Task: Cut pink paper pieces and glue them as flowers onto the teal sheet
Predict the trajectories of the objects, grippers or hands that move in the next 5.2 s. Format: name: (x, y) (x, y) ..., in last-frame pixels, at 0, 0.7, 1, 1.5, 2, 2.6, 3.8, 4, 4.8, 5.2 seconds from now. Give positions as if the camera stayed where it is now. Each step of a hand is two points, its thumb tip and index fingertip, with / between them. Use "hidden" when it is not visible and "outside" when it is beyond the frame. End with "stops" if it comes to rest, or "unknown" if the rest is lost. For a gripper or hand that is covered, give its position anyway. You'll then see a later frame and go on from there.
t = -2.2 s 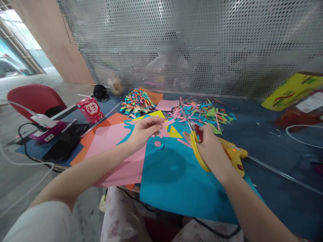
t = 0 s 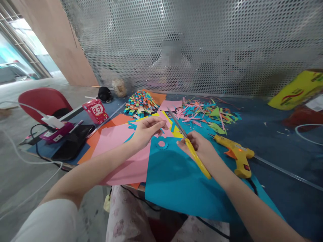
yellow-handled scissors: (188, 141) (186, 144) (186, 145) (185, 145) (185, 144) (186, 145) (185, 145) (185, 145) (204, 133) (195, 135)
small pink paper piece: (166, 124) (166, 123) (166, 123) (166, 123) (165, 123) (166, 124) (166, 124) (166, 124) (157, 124) hidden
left hand: (168, 122)/(165, 124) (167, 120)/(162, 126) (167, 121)/(162, 126) (167, 121)/(161, 127) (167, 120)/(160, 126) (168, 123)/(163, 128) (169, 123)/(162, 128) (168, 123)/(162, 128) (159, 129)/(155, 129) (143, 130)/(141, 128)
right hand: (174, 143)/(184, 142) (173, 147)/(182, 146) (172, 146)/(183, 146) (172, 146)/(184, 147) (173, 147)/(182, 147) (173, 147)/(183, 148) (172, 147)/(186, 150) (172, 147)/(187, 150) (188, 129)/(196, 136) (184, 134)/(192, 137)

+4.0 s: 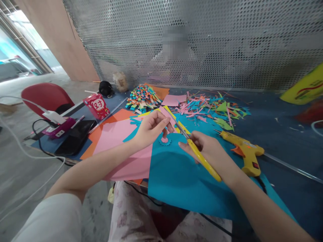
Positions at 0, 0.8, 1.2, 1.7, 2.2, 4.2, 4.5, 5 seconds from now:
yellow-handled scissors: (190, 141) (210, 129) (200, 131) (196, 135) (198, 133) (201, 127) (207, 126) (203, 127)
small pink paper piece: (171, 120) (160, 120) hidden hidden hidden hidden hidden hidden
short pink paper strip: hidden hidden hidden hidden hidden (182, 129) (183, 130) (185, 138)
left hand: (173, 118)/(166, 123) (162, 124)/(157, 125) (146, 125)/(144, 123) (153, 136)/(143, 135) (141, 131)/(138, 129) (184, 129)/(176, 132) (183, 132)/(180, 130) (188, 146)/(182, 144)
right hand: (176, 143)/(192, 147) (194, 125)/(201, 132) (188, 130)/(197, 133) (184, 132)/(197, 135) (186, 131)/(198, 133) (186, 125)/(193, 128) (186, 128)/(197, 125) (184, 133)/(195, 129)

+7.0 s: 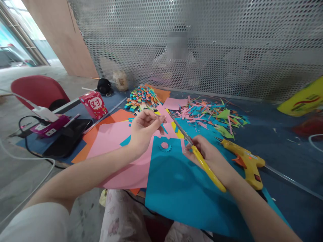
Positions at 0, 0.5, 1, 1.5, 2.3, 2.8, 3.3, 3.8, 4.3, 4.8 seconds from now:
short pink paper strip: (165, 118) (169, 122) (169, 123) (170, 122) (169, 122) (169, 121) (166, 117) (167, 119) (171, 123) (172, 123)
left hand: (168, 117)/(155, 120) (173, 121)/(158, 122) (173, 121)/(159, 123) (173, 122)/(158, 123) (172, 121)/(158, 123) (172, 121)/(158, 123) (166, 115)/(161, 121) (168, 119)/(162, 124) (171, 123)/(166, 128) (172, 124)/(166, 129)

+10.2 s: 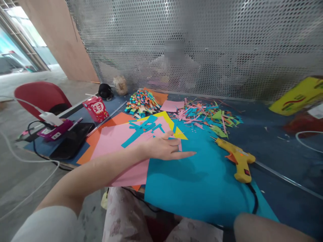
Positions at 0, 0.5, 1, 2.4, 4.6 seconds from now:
yellow-handled scissors: hidden hidden (210, 121) (203, 127) (203, 126)
left hand: (174, 147)/(192, 156) (178, 154)/(189, 156) (174, 146)/(181, 145) (172, 152)/(192, 165) (170, 144)/(189, 130)

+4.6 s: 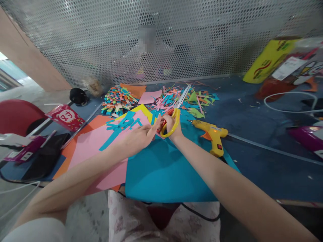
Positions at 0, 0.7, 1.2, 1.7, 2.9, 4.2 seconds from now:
large pink paper sheet: (98, 150) (98, 150) (98, 150) (98, 150) (97, 162) (97, 162)
left hand: (149, 136)/(161, 119) (153, 137)/(160, 121) (150, 139)/(158, 125) (152, 143)/(174, 147) (158, 146)/(174, 153) (157, 150)/(172, 163)

